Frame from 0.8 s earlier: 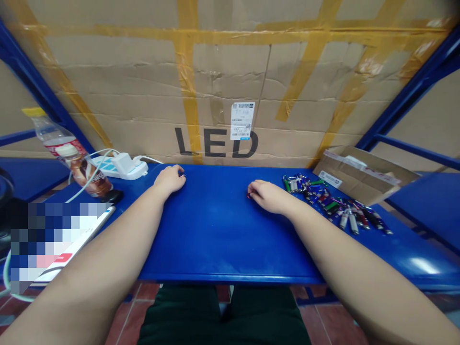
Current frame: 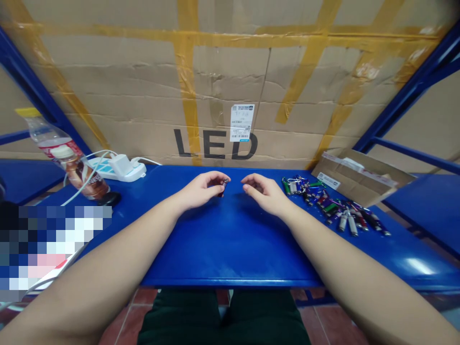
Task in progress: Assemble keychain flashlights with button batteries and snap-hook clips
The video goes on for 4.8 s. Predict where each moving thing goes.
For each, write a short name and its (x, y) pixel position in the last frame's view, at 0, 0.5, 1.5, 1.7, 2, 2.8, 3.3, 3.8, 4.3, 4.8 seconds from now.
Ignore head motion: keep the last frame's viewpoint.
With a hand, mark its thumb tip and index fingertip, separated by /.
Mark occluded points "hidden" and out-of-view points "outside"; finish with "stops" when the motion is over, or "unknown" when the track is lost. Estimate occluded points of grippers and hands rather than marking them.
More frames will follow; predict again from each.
red flashlight body: (221, 186) (228, 191) (223, 195) (224, 193) (225, 195) (220, 201) (222, 193) (224, 197) (214, 187) (224, 189)
silver flashlight end cap: (225, 182) (238, 192) (236, 197) (237, 196) (238, 197) (232, 201) (236, 196) (234, 199) (240, 200) (240, 194)
left hand: (224, 187)/(230, 182) (235, 194)/(238, 193) (233, 200)/(228, 194) (231, 198)/(229, 194) (232, 197)/(227, 199) (231, 195)/(218, 211) (230, 198)/(230, 195) (228, 194)/(223, 200) (220, 193)/(221, 189) (227, 196)/(227, 189)
right hand: (243, 185)/(243, 185) (238, 194)/(244, 198) (237, 199)/(241, 206) (238, 196)/(241, 203) (239, 197)/(242, 204) (235, 203)/(240, 208) (237, 197)/(242, 204) (237, 200)/(241, 206) (244, 201)/(249, 205) (242, 198)/(244, 193)

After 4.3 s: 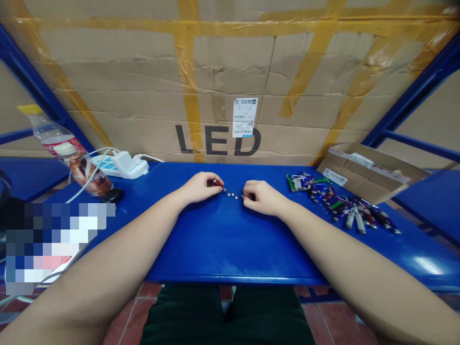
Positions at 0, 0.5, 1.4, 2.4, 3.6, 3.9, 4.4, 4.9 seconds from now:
red flashlight body: (216, 184) (227, 186) (231, 189) (232, 189) (232, 198) (228, 198) (234, 193) (236, 195)
left hand: (223, 190)/(223, 186) (229, 193)/(229, 186) (236, 181)/(233, 195) (236, 187)/(235, 194) (243, 191)/(230, 204) (238, 189)/(230, 203) (239, 194)/(239, 196) (243, 192)/(237, 202)
right hand: (246, 198)/(252, 202) (245, 195)/(247, 190) (243, 190)/(243, 194) (242, 190)/(247, 190) (242, 201)/(246, 208) stops

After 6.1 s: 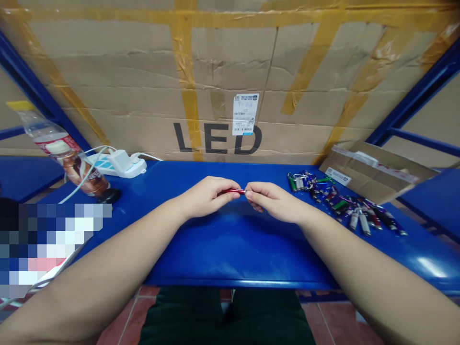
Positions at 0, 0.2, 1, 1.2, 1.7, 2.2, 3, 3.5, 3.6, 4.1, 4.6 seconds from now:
left hand: (239, 195)/(241, 197) (240, 197)/(241, 201) (241, 199)/(241, 200) (241, 198)/(241, 197) (243, 195)/(243, 198) (249, 193)/(239, 206) (244, 195)/(241, 193) (242, 194)/(242, 192) (242, 194)/(242, 192) (242, 192)/(242, 191) (239, 196)/(234, 199)

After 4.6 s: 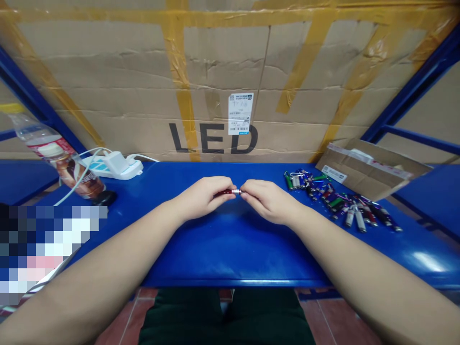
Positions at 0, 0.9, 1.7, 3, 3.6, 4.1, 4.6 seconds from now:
red flashlight body: (229, 192) (185, 171) (180, 174) (233, 187) (231, 190) (226, 188) (223, 187)
silver flashlight end cap: (239, 192) (191, 169) (184, 173) (240, 189) stops
left hand: (235, 196)/(230, 199) (185, 171)/(186, 171) (181, 177)/(179, 174) (232, 187)/(236, 189) (234, 184)/(233, 195) (236, 195)/(233, 188) (233, 188)/(228, 189)
right hand: (241, 195)/(244, 202) (273, 176)/(272, 179) (266, 190)/(263, 188) (240, 188)/(244, 196) (241, 194)/(244, 199) stops

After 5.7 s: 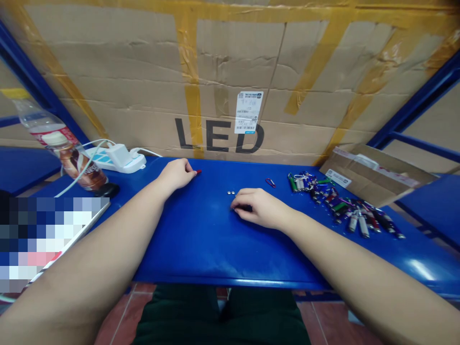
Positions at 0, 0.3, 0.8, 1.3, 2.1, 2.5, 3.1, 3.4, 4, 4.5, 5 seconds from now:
green flashlight: (293, 183) (293, 183) (293, 182) (293, 181) (294, 174) (250, 181) (232, 181) (233, 179) (237, 177) (232, 183) (235, 189)
green snap-hook clip: hidden hidden hidden hidden hidden (257, 166) (246, 179) (248, 179) (251, 179) (247, 185) (250, 191)
left hand: (196, 174)/(191, 174) (196, 180)/(191, 178) (203, 181)/(200, 176) (195, 180)/(196, 175) (198, 177)/(198, 171) (241, 189)/(242, 171) (239, 184)/(237, 183) (238, 182)/(237, 180) (235, 181)/(246, 176) (235, 185)/(244, 183) (235, 189)/(244, 188)
right hand: (236, 210)/(231, 212) (237, 205)/(231, 201) (270, 182)/(265, 183) (290, 182)/(290, 179) (288, 177)/(289, 170) (260, 179)/(264, 167) (251, 186)/(255, 184) (251, 184)/(253, 178) (249, 186)/(250, 178) (250, 190)/(250, 184) (248, 194)/(249, 192)

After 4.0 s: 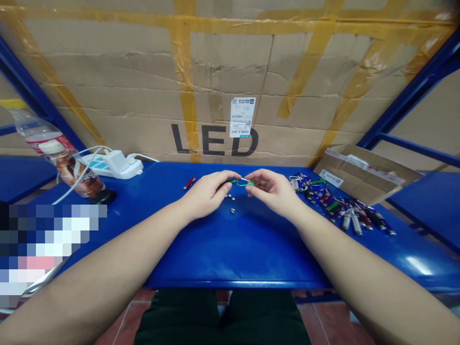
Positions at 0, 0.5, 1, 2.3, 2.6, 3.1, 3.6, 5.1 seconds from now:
green flashlight: (231, 180) (227, 186) (230, 191) (207, 178) (202, 180) (219, 189) (236, 192) (232, 193)
green snap-hook clip: (246, 182) (243, 187) (245, 193) (251, 187) (253, 190) hidden hidden hidden
left hand: (231, 184)/(241, 179) (230, 188)/(240, 185) (231, 191)/(239, 191) (209, 181)/(214, 173) (203, 185)/(208, 177) (223, 191)/(228, 186) (236, 196)/(242, 193) (235, 186)/(225, 200)
right hand: (244, 189)/(245, 181) (245, 192)/(245, 186) (243, 196)/(245, 195) (252, 190)/(254, 191) (258, 192)/(259, 192) (246, 190)/(246, 189) (241, 194)/(246, 201) (237, 196)/(239, 201)

